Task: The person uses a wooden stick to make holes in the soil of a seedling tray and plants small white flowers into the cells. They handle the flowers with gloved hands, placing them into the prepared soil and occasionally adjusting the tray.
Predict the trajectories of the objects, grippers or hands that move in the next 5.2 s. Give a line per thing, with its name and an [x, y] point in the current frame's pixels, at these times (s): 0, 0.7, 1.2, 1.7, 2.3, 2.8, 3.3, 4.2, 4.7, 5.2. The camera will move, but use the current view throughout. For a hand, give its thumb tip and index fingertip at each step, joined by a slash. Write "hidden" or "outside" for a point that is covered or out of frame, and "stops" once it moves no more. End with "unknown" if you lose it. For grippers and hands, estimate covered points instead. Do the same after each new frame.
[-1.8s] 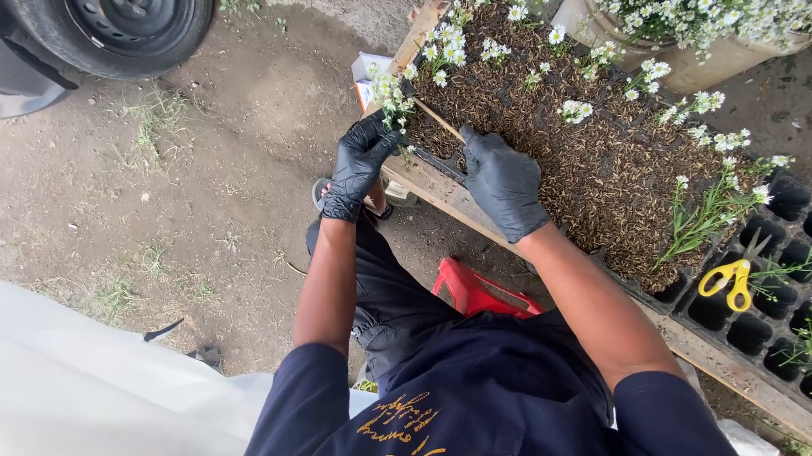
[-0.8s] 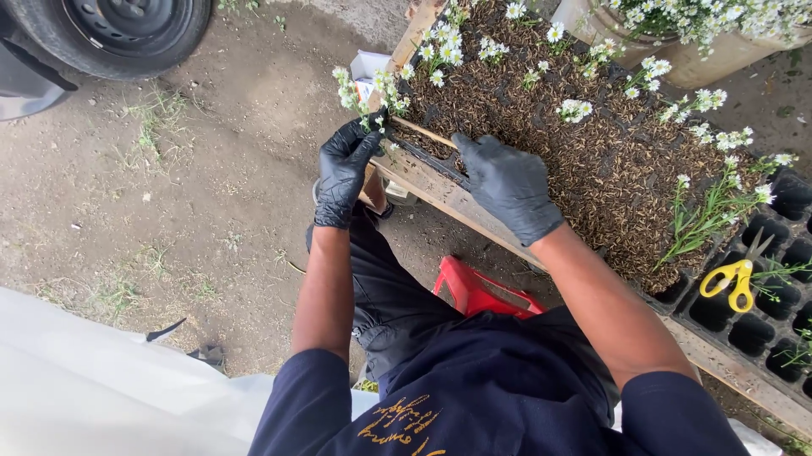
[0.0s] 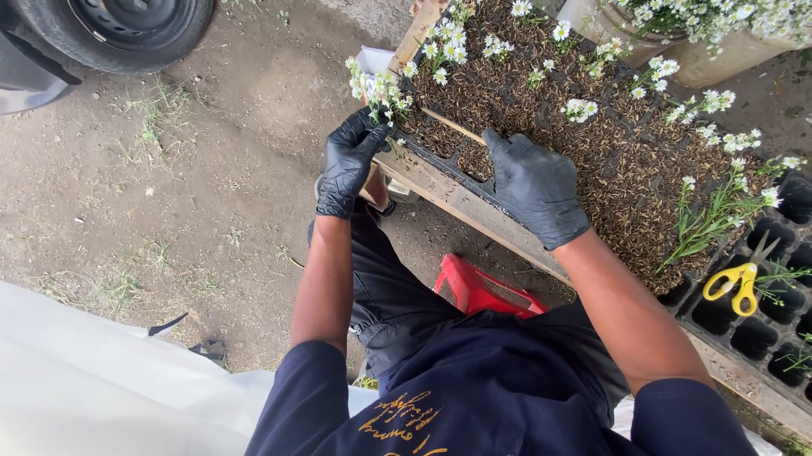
wooden stick: [457, 127] [438, 113] [452, 135] [482, 140] [520, 147] [515, 132] [504, 115] [505, 119] [495, 130] [475, 159]
bushy white flower sprig: [372, 91] [382, 89] [351, 91] [341, 110] [385, 122] [415, 97] [445, 64] [429, 72] [417, 87] [399, 102]
left hand: [391, 123]/[390, 113] [394, 124]/[394, 116] [374, 126]/[372, 116] [370, 139]/[364, 136] [416, 155]/[410, 154] [450, 120]/[444, 120] [467, 94]/[458, 100] [446, 102]/[438, 105] [440, 113]/[431, 113] [422, 132]/[416, 131]
right hand: [502, 160]/[489, 136] [481, 149]/[466, 122] [493, 160]/[480, 141] [522, 174]/[511, 154] [554, 183]/[545, 162] [548, 170]/[539, 148] [543, 149]/[533, 129] [546, 159]/[533, 131] [539, 174]/[522, 142] [523, 194]/[504, 164]

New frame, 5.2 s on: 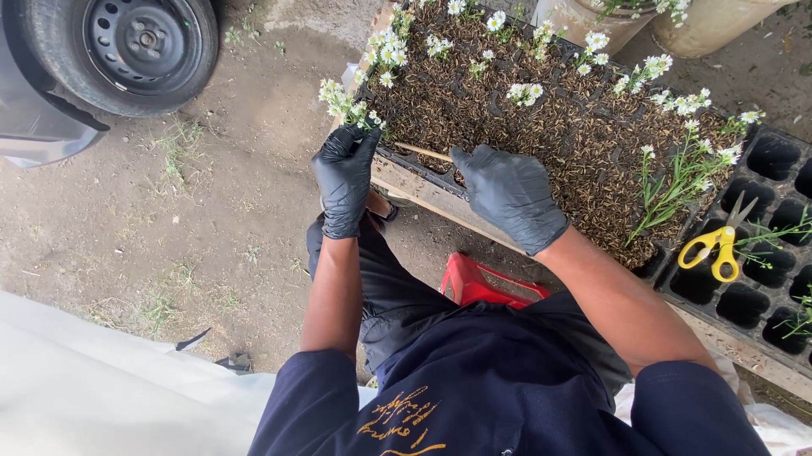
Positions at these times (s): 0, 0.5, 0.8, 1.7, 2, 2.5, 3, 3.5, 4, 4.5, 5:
wooden stick: [428, 152] [433, 148] [439, 147] [556, 195] [543, 193] [486, 149] [452, 109] [455, 101] [456, 111] [460, 107] [457, 104]
bushy white flower sprig: [350, 108] [354, 110] [360, 112] [472, 115] [408, 100] [389, 65] [386, 65] [390, 62] [395, 63] stops
left hand: [376, 133]/[369, 132] [381, 135]/[374, 135] [385, 134]/[379, 137] [488, 152]/[480, 144] [433, 125]/[426, 121] [410, 87]/[403, 88] [410, 87]/[402, 88] [411, 79]/[403, 82] [420, 84]/[412, 86] [419, 91]/[411, 91] [422, 94]/[415, 94]
right hand: [477, 180]/[456, 153] [480, 176]/[462, 154] [487, 179]/[467, 152] [586, 236]/[583, 209] [576, 233]/[570, 204] [524, 179]/[511, 163] [486, 133]/[487, 122] [493, 130]/[484, 112] [495, 138]/[481, 116] stops

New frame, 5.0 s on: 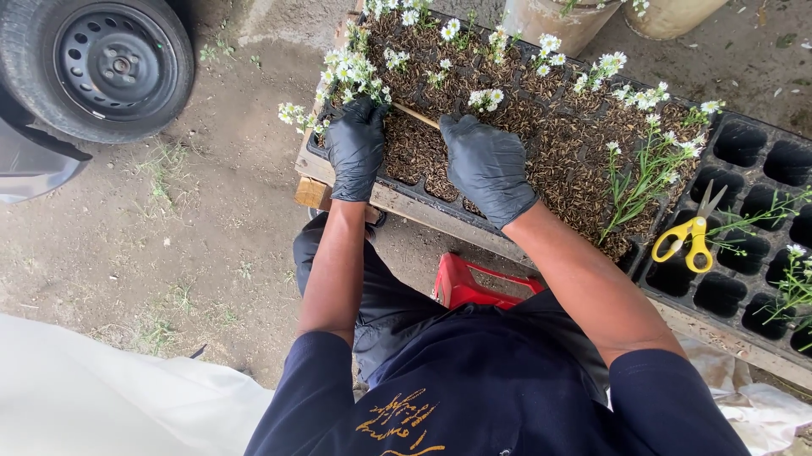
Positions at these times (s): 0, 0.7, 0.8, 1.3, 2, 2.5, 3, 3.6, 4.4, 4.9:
wooden stick: [419, 115] [427, 117] [428, 116] [431, 150] [424, 116] [430, 148] [430, 130] [430, 136] [413, 156] [433, 181]
left hand: [386, 106]/[380, 106] [383, 114]/[376, 113] [385, 111]/[379, 109] [375, 124]/[375, 110] [376, 121]/[377, 106] [376, 124]/[376, 113] [380, 128]/[377, 110] [365, 138]/[366, 124] [352, 158]/[352, 144] [362, 168]/[349, 149]
right hand: [464, 147]/[445, 125] [471, 153]/[453, 124] [474, 151]/[453, 121] [480, 162]/[464, 146] [460, 152]/[449, 128] [476, 175]/[459, 151] [466, 163]/[454, 140] [474, 171]/[459, 146] [452, 196]/[441, 167] [462, 221]/[454, 197]

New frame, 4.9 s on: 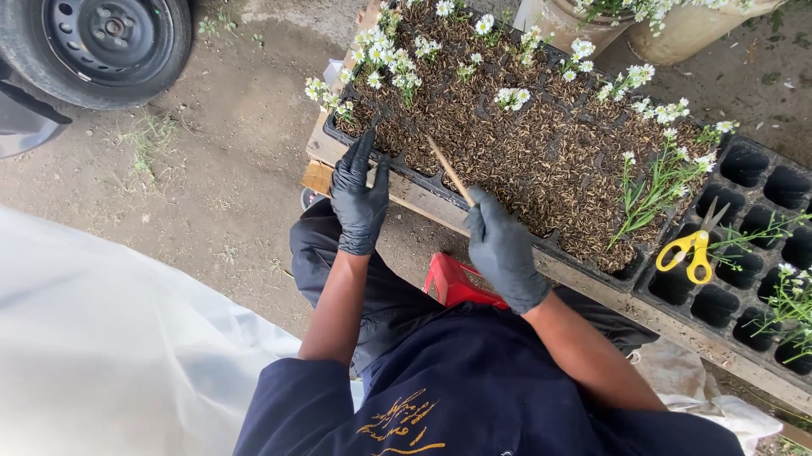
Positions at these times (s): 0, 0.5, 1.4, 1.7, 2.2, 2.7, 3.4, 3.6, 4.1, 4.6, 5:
wooden stick: [453, 174] [424, 191] [413, 179] [418, 176] [427, 157] [429, 137] [413, 124] [408, 120] [424, 140] [444, 115] [451, 114]
left hand: [384, 153]/[375, 132] [372, 154]/[371, 135] [374, 140]/[377, 123] [379, 136]/[383, 117] [374, 135]/[380, 117] [370, 134]/[374, 117] [372, 131]/[376, 116] [372, 133]/[376, 117] [375, 133]/[377, 118] [373, 131]/[375, 115] [375, 125]/[381, 107]
right hand: [478, 216]/[472, 191] [414, 221]/[407, 210] [410, 203]/[402, 193] [414, 196]/[409, 189] [451, 190]/[447, 176] [460, 174]/[455, 151] [441, 168]/[437, 143] [432, 164]/[430, 139] [445, 183]/[443, 155] [471, 153]/[466, 129] [483, 150]/[477, 127]

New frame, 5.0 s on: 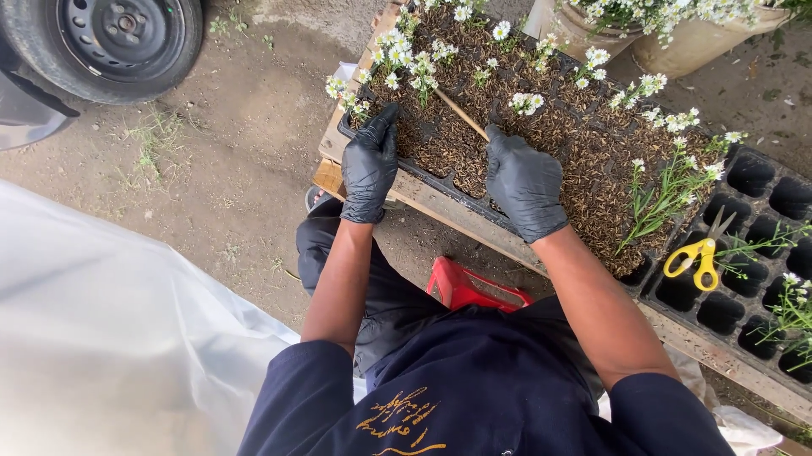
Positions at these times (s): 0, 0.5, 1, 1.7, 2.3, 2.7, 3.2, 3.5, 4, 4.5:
wooden stick: [464, 117] [441, 173] [485, 158] [445, 163] [439, 168] [427, 151] [436, 155] [440, 164] [538, 204] [755, 293]
left hand: [391, 124]/[397, 107] [383, 138]/[389, 121] [399, 150]/[400, 131] [413, 156]/[392, 127] [403, 141]/[385, 115] [392, 142]/[389, 114] [401, 147]/[400, 120] [404, 144]/[400, 109] [450, 164]/[458, 140] [520, 201]/[534, 189]
right hand: [495, 153]/[489, 129] [466, 210]/[460, 186] [497, 203]/[500, 177] [464, 206]/[462, 178] [460, 207]/[457, 178] [458, 193]/[450, 163] [472, 196]/[466, 166] [473, 206]/[461, 175] [556, 250]/[555, 225] [727, 310]/[738, 313]

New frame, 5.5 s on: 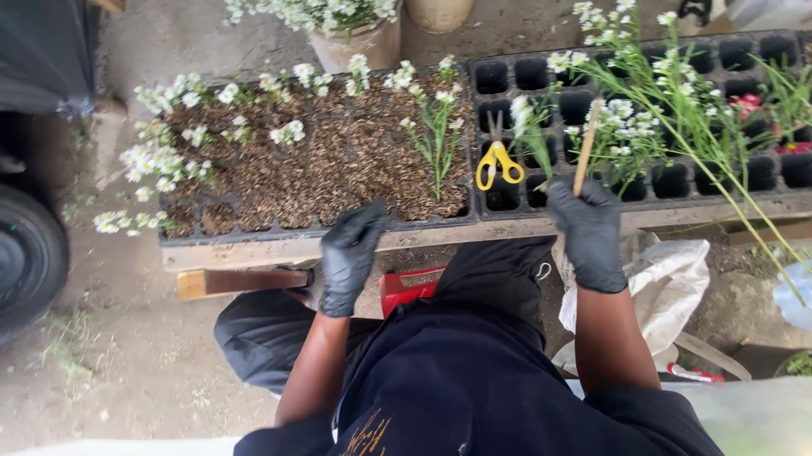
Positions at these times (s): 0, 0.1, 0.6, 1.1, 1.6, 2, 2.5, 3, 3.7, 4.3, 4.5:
wooden stick: [586, 151] [521, 165] [444, 211] [508, 165] [549, 137] [546, 124] [664, 134] [566, 139] [648, 130] [749, 92] [766, 80]
short white flower sprig: [530, 133] [467, 152] [398, 194] [334, 201] [315, 201] [319, 187] [326, 180] [334, 179] [332, 172] stops
long branching flower stem: [672, 133] [672, 133] [672, 133] [672, 133] [672, 133] [672, 133] [672, 133] [672, 133] [674, 127] [697, 110] [707, 97]
left hand: [388, 216]/[382, 205] [415, 216]/[404, 201] [434, 223]/[424, 220] [374, 209]/[367, 207] [349, 211]/[341, 205] [352, 198]/[347, 192] [355, 197]/[356, 201] [363, 197]/[363, 194] [358, 193]/[356, 190] [360, 191]/[357, 188] [359, 190]/[358, 195]
right hand: [547, 178]/[552, 181] [492, 207]/[497, 202] [442, 238]/[444, 231] [499, 188]/[504, 194] [547, 164]/[551, 165] [548, 154]/[556, 154] [644, 162]/[649, 174] [571, 162]/[586, 142] [662, 149]/[668, 150] [709, 119]/[713, 122] [740, 110]/[745, 105]

